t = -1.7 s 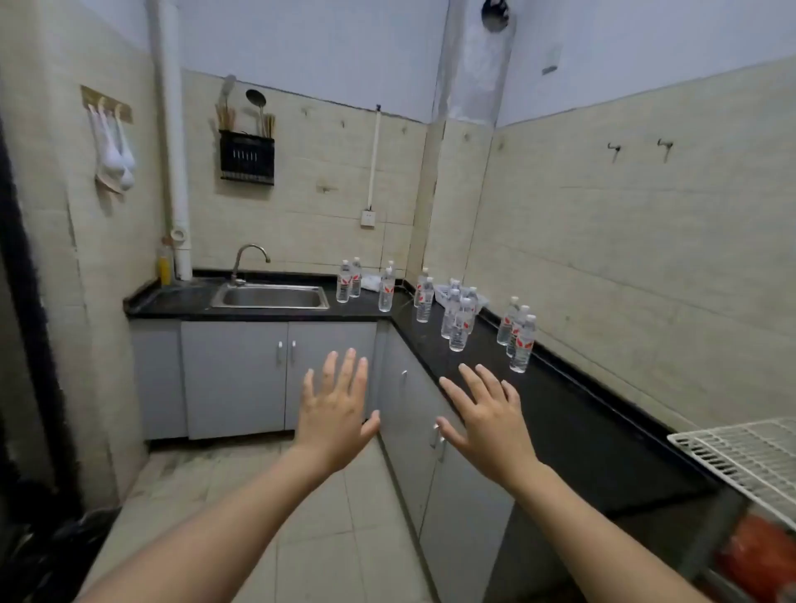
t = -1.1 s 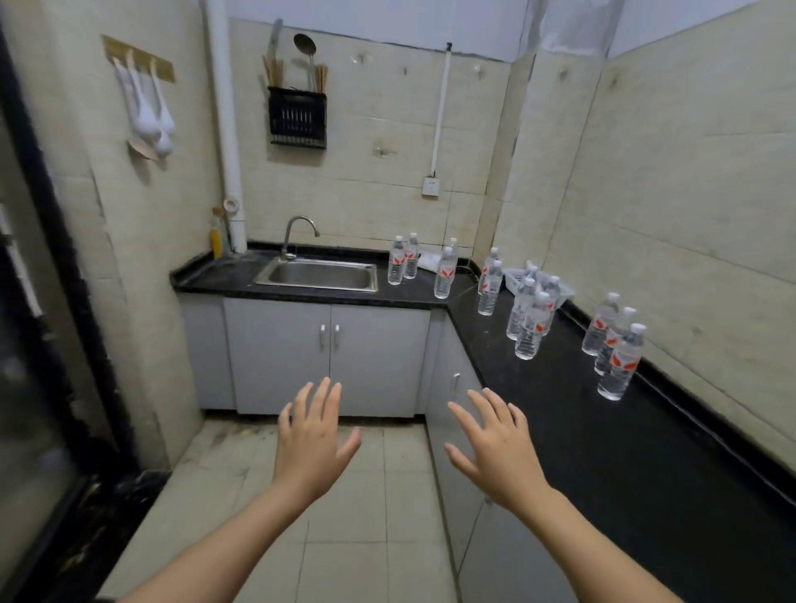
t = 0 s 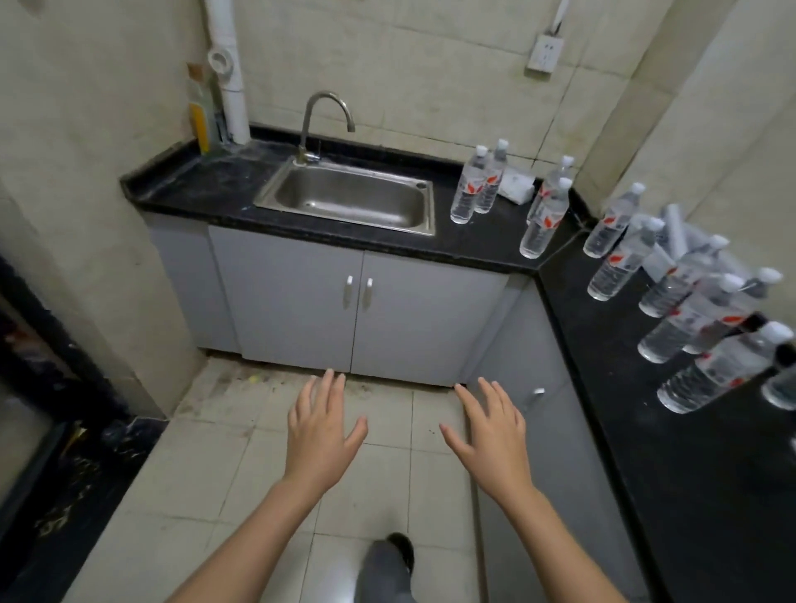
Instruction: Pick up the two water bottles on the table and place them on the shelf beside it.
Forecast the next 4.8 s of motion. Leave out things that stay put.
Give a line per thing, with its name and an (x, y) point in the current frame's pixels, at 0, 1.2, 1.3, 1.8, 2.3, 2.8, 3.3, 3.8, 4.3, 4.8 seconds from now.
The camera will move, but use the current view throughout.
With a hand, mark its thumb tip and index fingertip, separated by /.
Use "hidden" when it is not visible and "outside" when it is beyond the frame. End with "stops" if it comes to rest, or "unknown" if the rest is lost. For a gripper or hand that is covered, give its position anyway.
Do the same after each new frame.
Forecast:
clear water bottle with red label: (469, 187) (469, 187) (469, 187) (469, 187) (471, 186) (473, 187) (505, 208) (535, 274) (571, 399) outside
clear water bottle with red label: (545, 220) (545, 220) (545, 220) (545, 220) (541, 217) (543, 231) (529, 274) (535, 343) (553, 533) outside
left hand: (362, 412)/(338, 372) (429, 227)/(417, 213) (438, 227)/(428, 212) (481, 187)/(462, 164) (482, 189)/(467, 165) (483, 189)/(478, 172) (513, 213)/(520, 185) (538, 281)/(564, 254) (571, 417)/(616, 380) outside
right hand: (442, 420)/(455, 382) (481, 242)/(502, 233) (491, 245)/(513, 236) (539, 213)/(571, 203) (530, 206)/(556, 198) (534, 217)/(563, 216) (528, 254)/(560, 260) (538, 316)/(569, 335) (565, 485)/(616, 563) outside

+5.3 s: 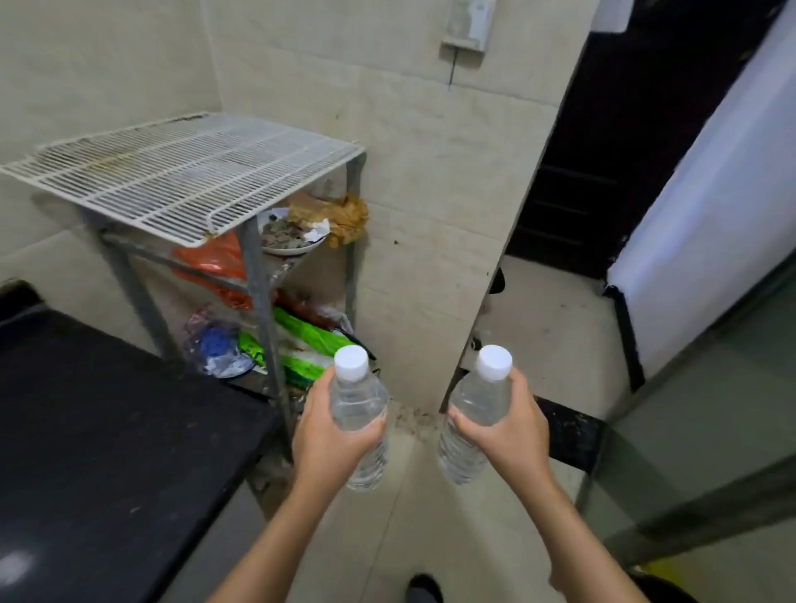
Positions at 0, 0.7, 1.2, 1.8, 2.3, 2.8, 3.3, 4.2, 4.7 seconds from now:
clear water bottle with red label: (359, 416) (361, 277) (241, 120) (160, 129) (164, 118) (162, 122) (161, 128) (161, 128) hidden
clear water bottle with red label: (474, 414) (455, 238) (359, 65) (270, 66) (233, 49) (229, 64) (236, 51) hidden hidden
left hand: (392, 416)/(351, 367) (423, 234)/(388, 197) (296, 68)/(251, 25) (218, 63)/(172, 24) (215, 51)/(170, 19) (211, 55)/(171, 22) (205, 75)/(135, 36) (73, 256)/outside outside
right hand: (446, 412)/(487, 366) (440, 233)/(457, 199) (344, 55)/(368, 23) (253, 42)/(270, 24) (214, 25)/(230, 10) (206, 41)/(223, 27) (243, 25)/(245, 25) (121, 189)/(60, 160) (124, 378)/(3, 367)

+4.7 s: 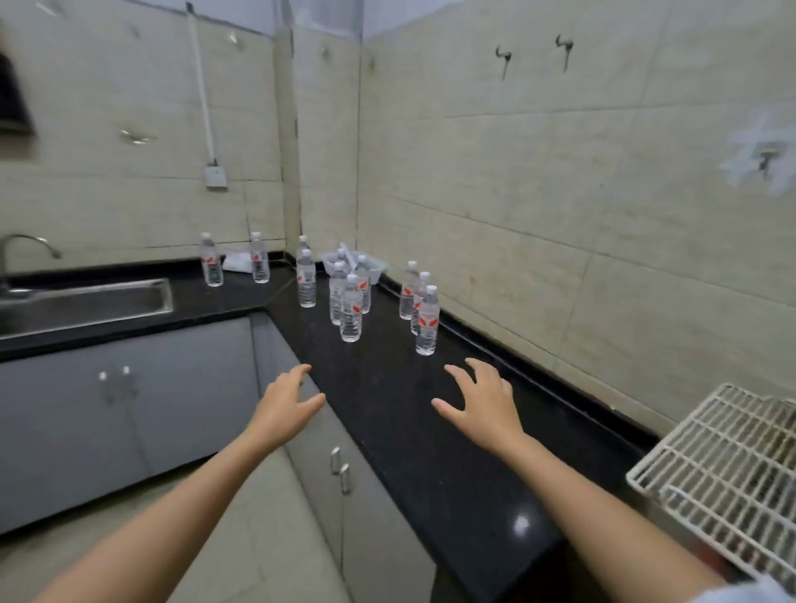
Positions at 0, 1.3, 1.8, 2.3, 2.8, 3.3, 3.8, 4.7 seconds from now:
left hand: (321, 394)/(308, 366) (102, 325)/(97, 323) (84, 292)/(82, 292) (139, 301)/(139, 302) (177, 275)/(176, 276) (194, 276)/(184, 274) (214, 254)/(198, 244) (216, 255)/(209, 246)
right hand: (434, 396)/(447, 360) (199, 323)/(207, 307) (174, 289)/(182, 277) (200, 292)/(211, 284) (229, 271)/(237, 265) (235, 268)/(246, 263) (244, 248)/(258, 242) (247, 256)/(260, 249)

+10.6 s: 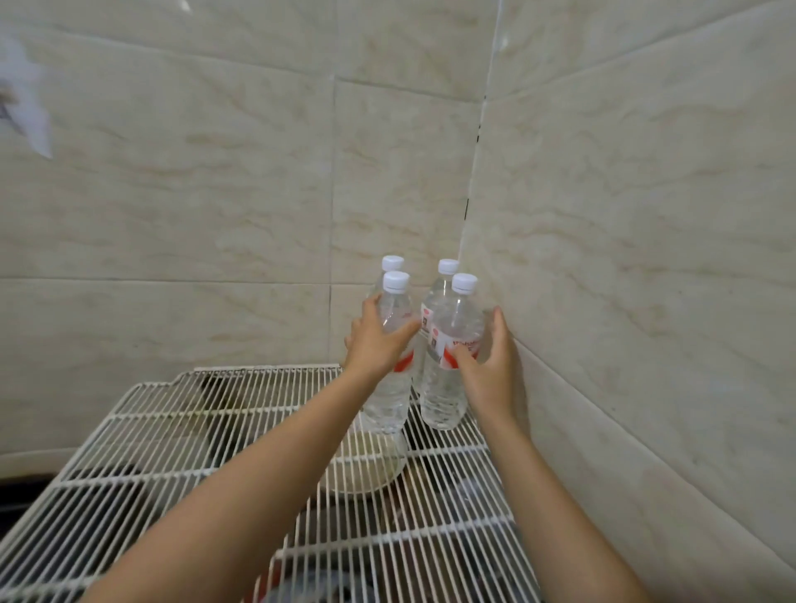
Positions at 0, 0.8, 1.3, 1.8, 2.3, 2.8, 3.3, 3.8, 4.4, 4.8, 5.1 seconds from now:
left hand: (421, 316)/(379, 293) outside unknown
right hand: (454, 342)/(494, 303) (100, 541)/(115, 475) unknown

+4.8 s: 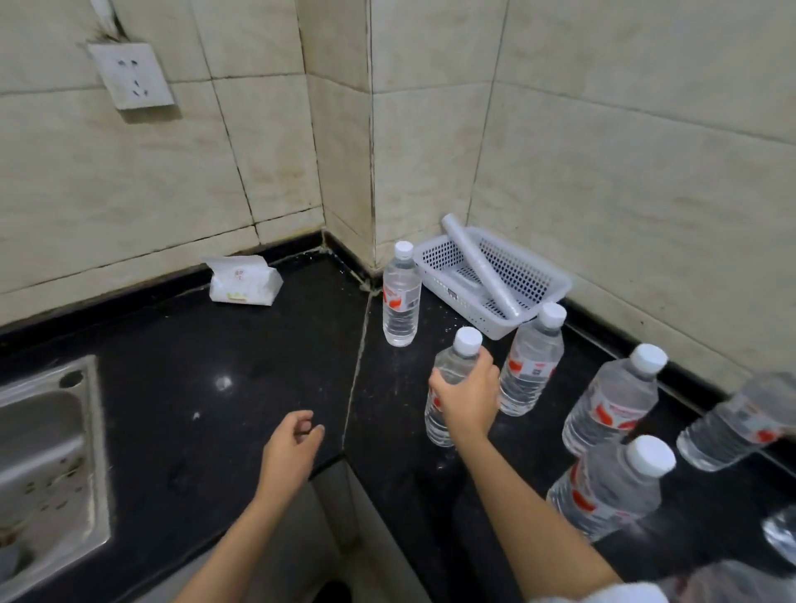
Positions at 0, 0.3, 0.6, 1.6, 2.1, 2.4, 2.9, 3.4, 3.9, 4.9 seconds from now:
clear water bottle with red label: (451, 388) (460, 383) (458, 373) (458, 381) (474, 505) outside hidden hidden hidden hidden
clear water bottle with red label: (400, 296) (400, 296) (400, 296) (403, 296) (392, 384) (478, 594) outside hidden hidden hidden
left hand: (317, 424)/(313, 413) (354, 378)/(350, 370) (382, 327)/(371, 309) (416, 299)/(410, 267) (411, 387)/(411, 342) outside/(513, 536) unknown
right hand: (432, 369)/(474, 346) (443, 367)/(473, 344) (441, 354)/(466, 329) (437, 365)/(468, 340) (453, 486)/(494, 458) outside unknown

